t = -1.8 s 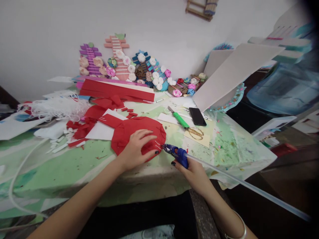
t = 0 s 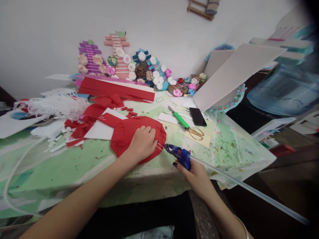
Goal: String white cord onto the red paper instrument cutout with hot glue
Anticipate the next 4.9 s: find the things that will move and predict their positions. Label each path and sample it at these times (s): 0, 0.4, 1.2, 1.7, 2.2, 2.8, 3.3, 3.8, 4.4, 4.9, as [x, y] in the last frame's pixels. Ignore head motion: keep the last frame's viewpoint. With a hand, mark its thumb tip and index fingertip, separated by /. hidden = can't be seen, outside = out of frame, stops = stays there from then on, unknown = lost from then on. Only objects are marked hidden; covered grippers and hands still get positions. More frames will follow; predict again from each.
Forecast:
blue hot glue gun: [180, 155] [175, 155] [179, 156] [177, 156] [173, 154] [175, 154] [173, 155] [176, 155] [227, 148] [235, 140]
left hand: [156, 139]/[153, 140] [155, 139]/[152, 140] [154, 139]/[152, 141] [154, 139]/[152, 141] [155, 139]/[152, 141] [154, 139]/[152, 141] [154, 139]/[151, 141] [155, 139]/[151, 141] [120, 128]/[121, 131] [112, 134]/[109, 139]
right hand: [176, 162]/[177, 163] [172, 161]/[173, 161] [173, 162]/[175, 163] [173, 163]/[174, 164] [170, 161]/[172, 163] [171, 161]/[173, 164] [170, 161]/[171, 161] [171, 162]/[172, 162] [218, 155]/[225, 152] [235, 146]/[235, 143]

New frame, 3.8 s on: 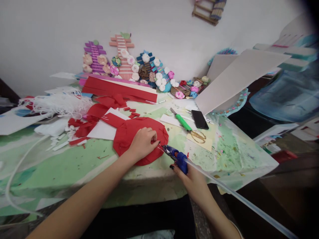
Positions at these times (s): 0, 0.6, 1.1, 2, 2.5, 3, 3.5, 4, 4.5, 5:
red paper instrument cutout: [137, 139] [139, 139] [139, 139] [140, 139] [164, 113] [163, 101] [171, 113] [169, 119] [174, 121] [171, 123]
blue hot glue gun: [178, 158] [229, 152] [237, 145] [239, 147] stops
white foam board piece: [104, 129] [104, 129] [104, 129] [104, 129] [115, 101] [116, 81] [117, 71] [103, 80] [78, 76] [70, 97]
left hand: [158, 140]/[154, 142] [124, 128]/[125, 131] [115, 134]/[112, 139] [117, 143]/[116, 138] [104, 127]/[100, 119] unknown
right hand: [174, 165]/[174, 165] [221, 159]/[227, 156] [238, 150]/[237, 148] [162, 125]/[164, 125] [188, 102]/[189, 102] [188, 103]/[187, 101] [190, 108]/[187, 107] [189, 109]/[188, 106] stops

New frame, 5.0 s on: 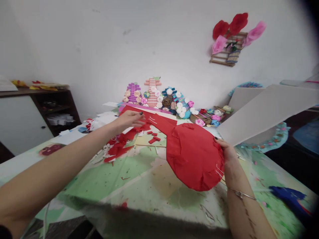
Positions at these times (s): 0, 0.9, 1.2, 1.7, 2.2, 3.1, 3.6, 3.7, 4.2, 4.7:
red paper instrument cutout: [192, 153] [189, 151] [187, 147] [164, 134] [158, 125] [156, 129] [157, 130] [157, 130] [159, 131] [160, 132]
right hand: [213, 141]/[213, 138] [211, 140]/[212, 136] [211, 139]/[212, 137] [190, 140]/[191, 139] unknown

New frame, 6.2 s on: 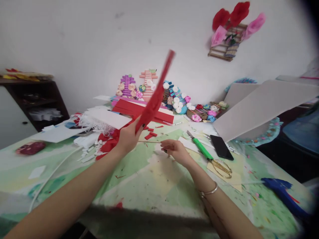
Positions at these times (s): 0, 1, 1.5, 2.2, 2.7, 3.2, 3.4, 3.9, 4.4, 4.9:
red paper instrument cutout: [154, 104] [164, 121] [170, 123] [151, 123] [170, 130] [171, 127] [171, 127] [153, 125] [150, 126] [169, 132]
left hand: [143, 126]/[143, 118] [152, 146]/[142, 114] [174, 141]/[183, 130] [204, 142]/[206, 144] [197, 119]/[194, 124] [201, 135]/[199, 136] [204, 128]/[204, 127] [200, 142]/[205, 146] [202, 138]/[204, 145] [208, 126]/[204, 131]
right hand: [166, 150]/[163, 143] [192, 127]/[192, 124] [184, 132]/[180, 128] [183, 137]/[177, 137] [182, 136]/[176, 135] [182, 137]/[176, 137] [181, 137]/[176, 136] [182, 138]/[176, 136] [182, 140]/[175, 137] [181, 137]/[175, 137]

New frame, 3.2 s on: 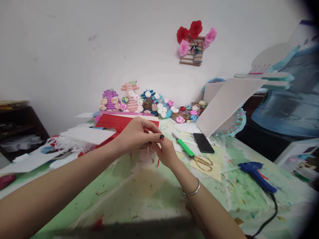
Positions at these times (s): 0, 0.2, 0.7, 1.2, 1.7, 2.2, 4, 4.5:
red paper instrument cutout: [144, 133] [144, 133] [125, 135] [123, 136] [142, 139] [134, 137] [136, 127] [132, 127]
left hand: [163, 136]/[163, 138] [161, 130]/[163, 129] [162, 143]/[166, 146] [162, 138]/[165, 144] [163, 128]/[161, 132] [128, 90]/[123, 100] [119, 132]/[119, 128] [116, 134]/[118, 130]
right hand: [154, 141]/[150, 142] [155, 141]/[150, 141] [156, 142]/[150, 141] [156, 143]/[149, 142] [154, 141]/[149, 142] [155, 140]/[150, 141] [166, 129]/[166, 139] [146, 152]/[141, 142]

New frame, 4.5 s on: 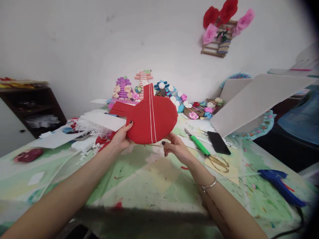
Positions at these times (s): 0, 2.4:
red paper instrument cutout: [151, 118] [6, 83]
left hand: [133, 123]/[136, 119] [50, 110]/[50, 104]

